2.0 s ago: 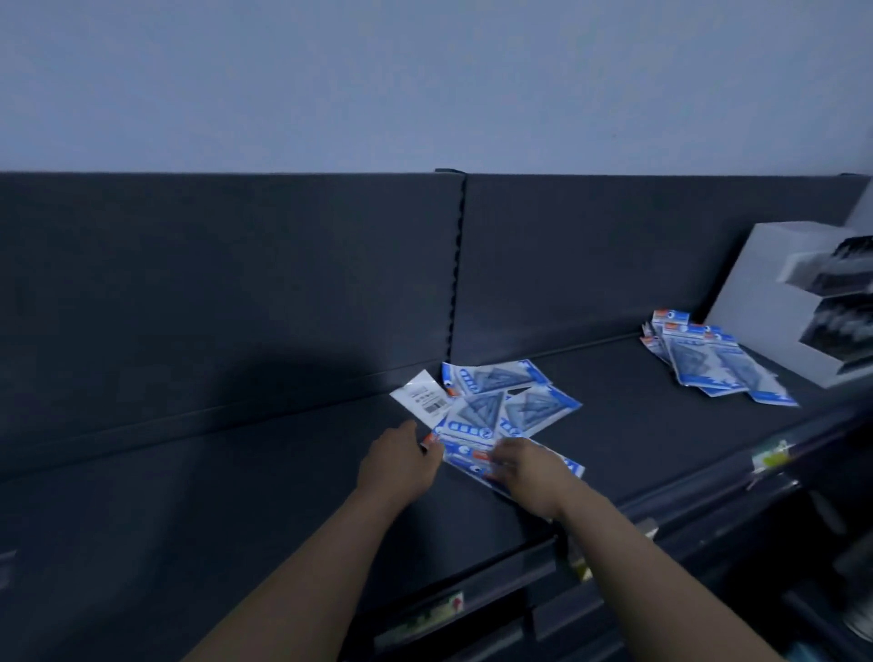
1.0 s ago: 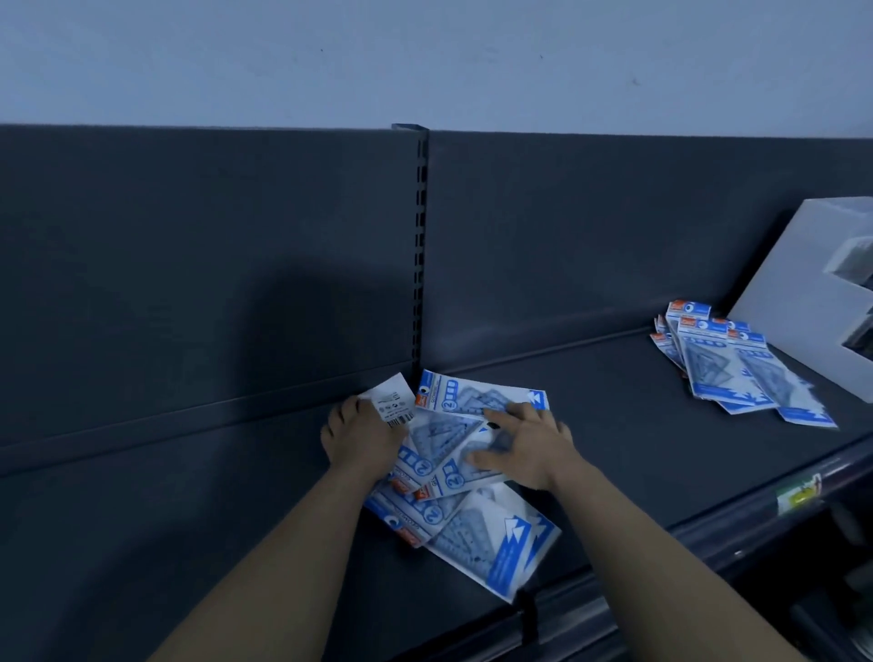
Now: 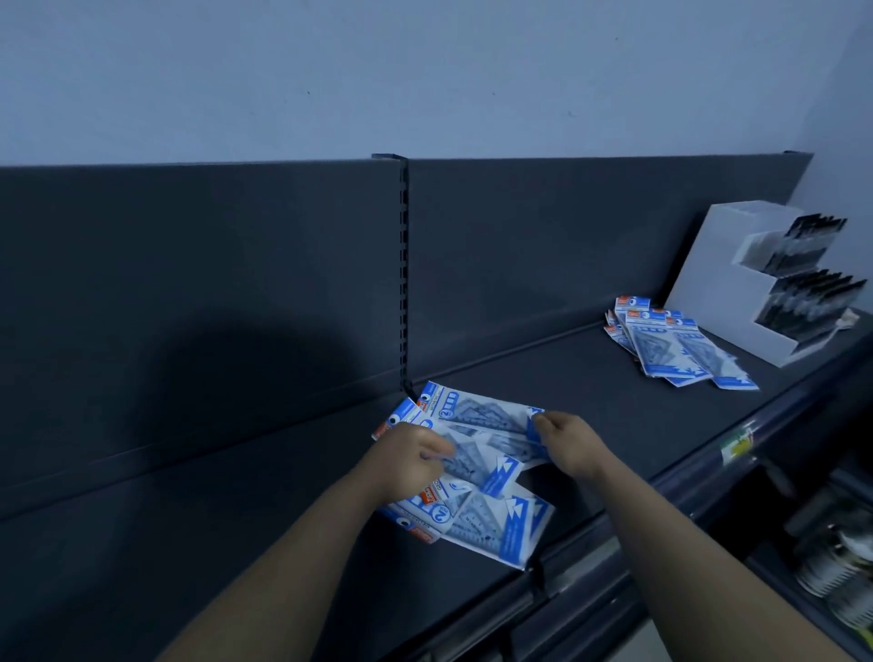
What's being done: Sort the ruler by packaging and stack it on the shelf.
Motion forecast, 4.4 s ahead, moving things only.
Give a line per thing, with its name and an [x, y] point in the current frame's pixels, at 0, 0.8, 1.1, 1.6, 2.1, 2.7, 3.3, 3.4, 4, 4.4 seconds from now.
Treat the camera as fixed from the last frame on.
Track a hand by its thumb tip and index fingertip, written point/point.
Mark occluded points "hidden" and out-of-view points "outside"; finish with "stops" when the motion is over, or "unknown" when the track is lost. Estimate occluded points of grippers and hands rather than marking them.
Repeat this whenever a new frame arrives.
bunch of blue set-square packs: [468, 467] [452, 487] [450, 488] [461, 477] [512, 420] [652, 363] [674, 351] [670, 351] [685, 350] [685, 350]
left hand: [432, 464]/[452, 452] [444, 508]/[409, 486] [428, 494]/[383, 475] [444, 491]/[437, 477] [502, 418]/[482, 390] [648, 361]/[630, 344] [660, 335]/[643, 315] [655, 333]/[641, 313] [635, 343]/[611, 327] [560, 405]/[526, 389]
right hand: [537, 417]/[536, 445] [468, 503]/[488, 449] [477, 497]/[500, 495] [491, 537]/[516, 487] [548, 474]/[543, 430] [711, 385]/[691, 357] [720, 342]/[715, 324] [707, 337]/[710, 320] [649, 339]/[634, 317] [568, 389]/[542, 361]

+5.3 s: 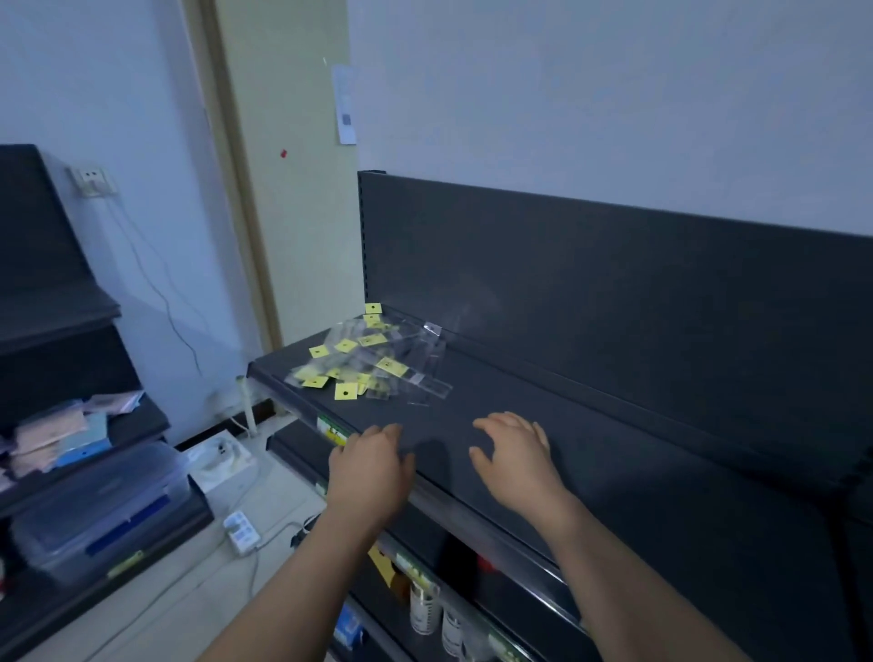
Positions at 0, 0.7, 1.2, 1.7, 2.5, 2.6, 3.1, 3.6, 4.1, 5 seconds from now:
ruler in yellow-tagged sleeve: [396, 369] [396, 369] [424, 341] [402, 297] [464, 360] [463, 371] [494, 390] stops
ruler in yellow-tagged sleeve: hidden hidden hidden [365, 303] [466, 365] [461, 373] [486, 389] stops
ruler in clear sleeve: hidden hidden hidden hidden hidden hidden hidden [432, 372] [432, 349] hidden
left hand: [409, 445]/[400, 431] [356, 372]/[350, 359] [338, 351]/[338, 343] [339, 287]/[344, 295] [395, 365]/[396, 345] [397, 375]/[399, 354] [382, 369]/[387, 353] [383, 371]/[387, 355] [391, 354]/[396, 349] [338, 336]/[335, 314]
right hand: [473, 440]/[474, 414] [420, 380]/[422, 375] [436, 372]/[441, 361] [407, 326]/[418, 311] [469, 381]/[484, 383] [467, 386]/[488, 378] [412, 383]/[441, 380] [433, 398]/[456, 388] [423, 369]/[430, 371] [405, 371]/[415, 377]

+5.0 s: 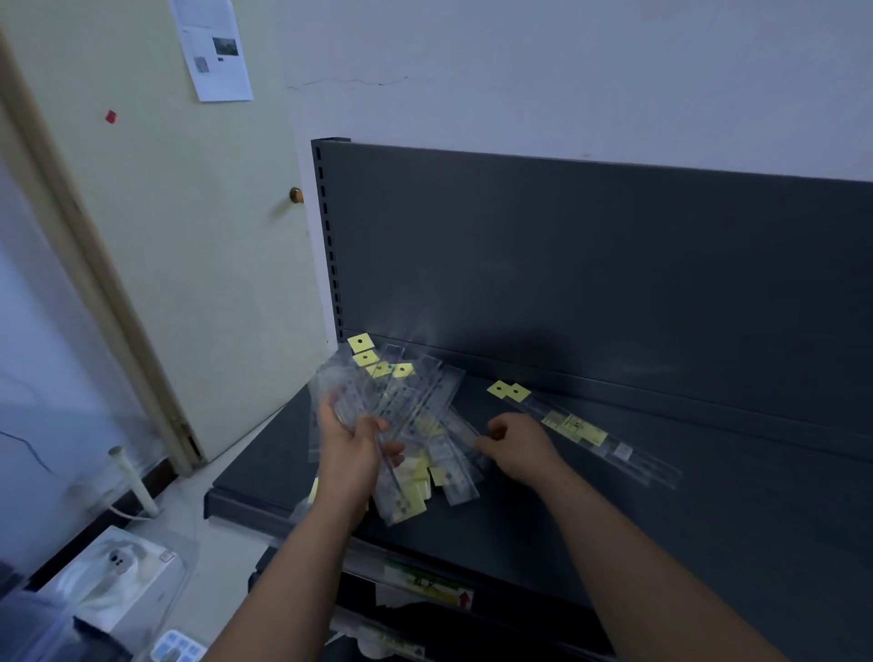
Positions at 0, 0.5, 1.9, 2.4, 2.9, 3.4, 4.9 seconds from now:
bundle of rulers in clear sleeves: [363, 437] [377, 436] [406, 461] [466, 458] [526, 470] [555, 444] [433, 474]
ruler in clear sleeve: [464, 433] [494, 415] hidden hidden hidden hidden hidden
ruler in clear sleeve: hidden hidden [527, 441] [618, 418] [617, 433] [597, 464] hidden
left hand: [367, 417]/[347, 380] [378, 416]/[377, 407] [406, 428]/[403, 414] [468, 430]/[471, 424] [523, 444]/[537, 442] [561, 430]/[573, 421] [435, 456]/[410, 431]
right hand: [471, 437]/[484, 442] [512, 433]/[514, 444] [531, 476]/[553, 466] [634, 420]/[634, 425] [638, 441]/[644, 444] [626, 402]/[619, 393] [534, 459]/[545, 444]

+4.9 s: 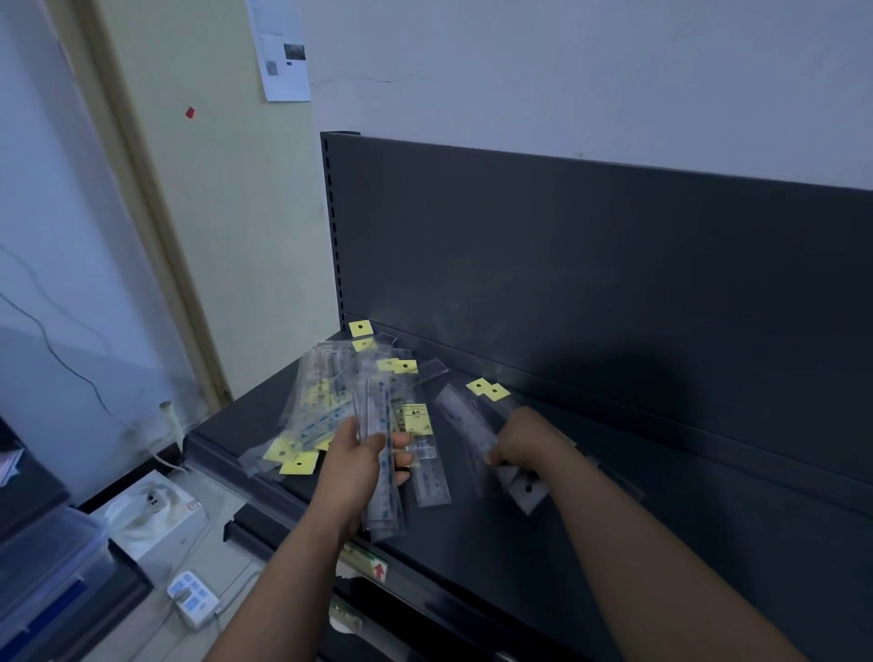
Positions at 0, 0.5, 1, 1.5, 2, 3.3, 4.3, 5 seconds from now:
bundle of rulers in clear sleeves: [378, 450] [375, 464] [428, 463] [409, 468] [396, 469] [255, 409] [305, 392] [313, 420]
ruler in clear sleeve: [484, 444] [475, 442] [468, 468] hidden hidden hidden hidden hidden
ruler in clear sleeve: hidden hidden hidden [536, 461] [518, 408] hidden hidden hidden
ruler in clear sleeve: hidden hidden hidden hidden hidden [357, 371] [330, 389] hidden
left hand: [380, 433]/[367, 408] [376, 446]/[381, 425] [449, 435]/[439, 434] [411, 443]/[419, 439] [395, 433]/[409, 438] [264, 384]/[274, 381] [329, 378]/[324, 368] [343, 399]/[354, 405]
right hand: [488, 455]/[503, 442] [471, 463]/[491, 447] [463, 485]/[465, 486] [538, 476]/[564, 458] [560, 396]/[563, 390] [364, 367]/[368, 367] [341, 395]/[346, 385] [392, 417]/[388, 401]

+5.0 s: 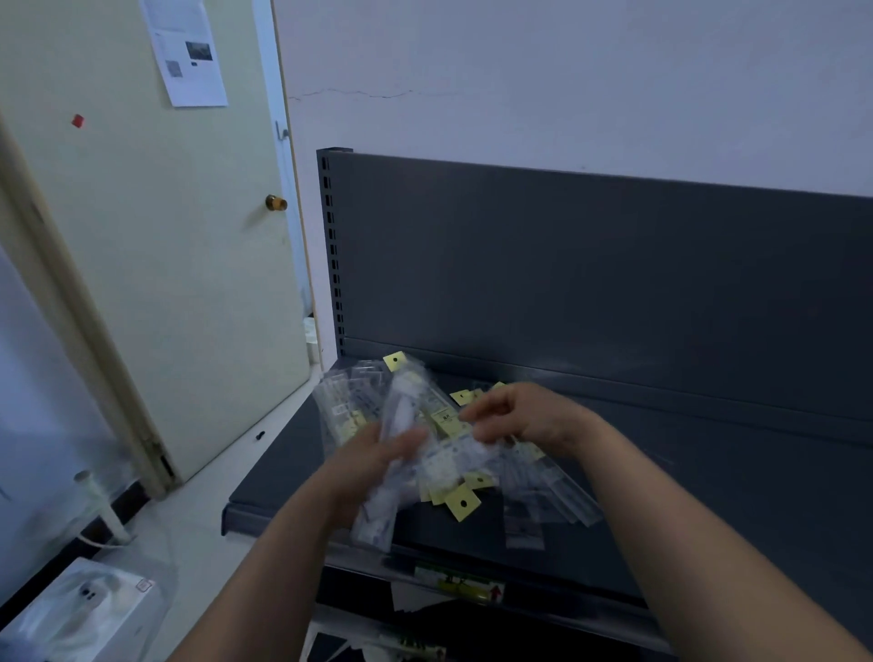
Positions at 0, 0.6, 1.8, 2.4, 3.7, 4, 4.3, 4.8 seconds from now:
bundle of rulers in clear sleeves: [393, 457] [386, 457] [420, 449] [431, 443] [338, 452] [322, 462] [328, 461] [348, 453]
ruler in clear sleeve: hidden hidden hidden hidden hidden [417, 424] [409, 410] [441, 409]
left hand: [427, 430]/[426, 433] [395, 450]/[404, 433] [425, 423]/[432, 422] [447, 410]/[452, 426] [347, 439]/[350, 426] [329, 447]/[334, 437] [337, 445]/[341, 439] [356, 415]/[368, 428]
right hand: [474, 437]/[461, 423] [520, 457]/[511, 455] [529, 460]/[543, 462] [557, 458]/[553, 451] [482, 432]/[484, 420] [412, 469]/[430, 449] [465, 432]/[467, 435] [506, 415]/[500, 406]

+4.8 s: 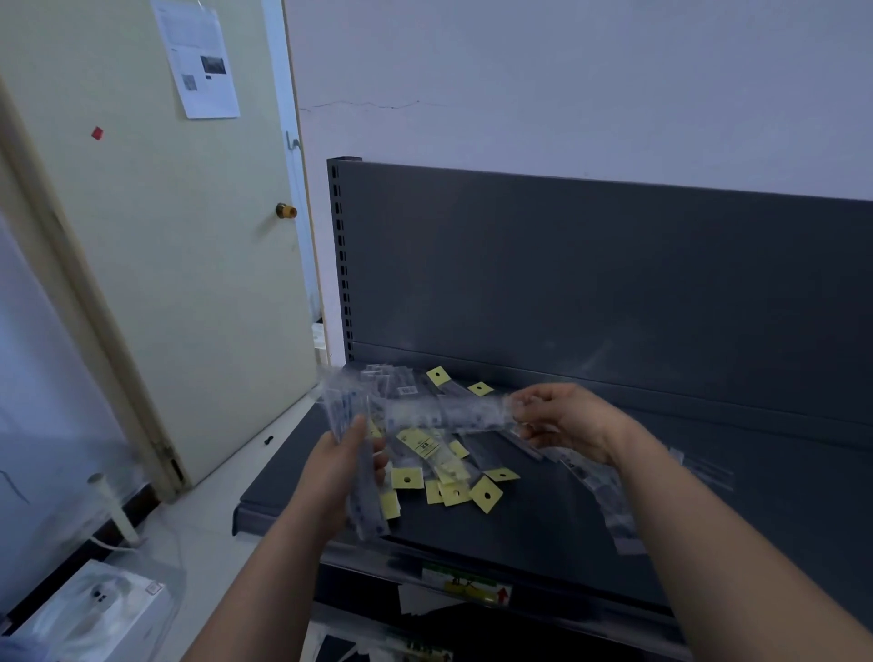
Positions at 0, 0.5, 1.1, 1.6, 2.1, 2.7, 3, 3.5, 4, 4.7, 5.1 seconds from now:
bundle of rulers in clear sleeves: [356, 455] [408, 457] [333, 464] [320, 469] [305, 476] [341, 474] [337, 498] [279, 520] [271, 516] [352, 478] [432, 471]
ruler in clear sleeve: [447, 412] [469, 432] hidden hidden hidden hidden hidden hidden hidden hidden hidden
ruler in yellow-tagged sleeve: [426, 446] [423, 444] [418, 441] [479, 418] [495, 451] [495, 451] [495, 451] [495, 451] [495, 451] [495, 451] hidden
ruler in clear sleeve: hidden hidden hidden hidden [395, 413] [421, 443] [395, 451] [324, 454] hidden hidden hidden
ruler in clear sleeve: hidden hidden hidden hidden hidden hidden hidden hidden [342, 432] [442, 392] [474, 447]
left hand: [364, 418]/[376, 430] [425, 447]/[431, 439] [341, 455]/[351, 440] [326, 454]/[341, 445] [320, 460]/[331, 457] [342, 427]/[365, 455] [355, 467]/[372, 473] [291, 508]/[323, 494] [275, 517]/[292, 490] [350, 438]/[367, 449] [454, 422]/[469, 443]
right hand: [512, 418]/[506, 409] [502, 411]/[513, 384] [409, 465]/[429, 434] [481, 433]/[496, 409] [415, 447]/[426, 454] [469, 447]/[463, 431] [429, 450]/[424, 427] [351, 445]/[353, 422] [388, 461]/[393, 454] [489, 396]/[488, 395] [496, 396]/[495, 393]

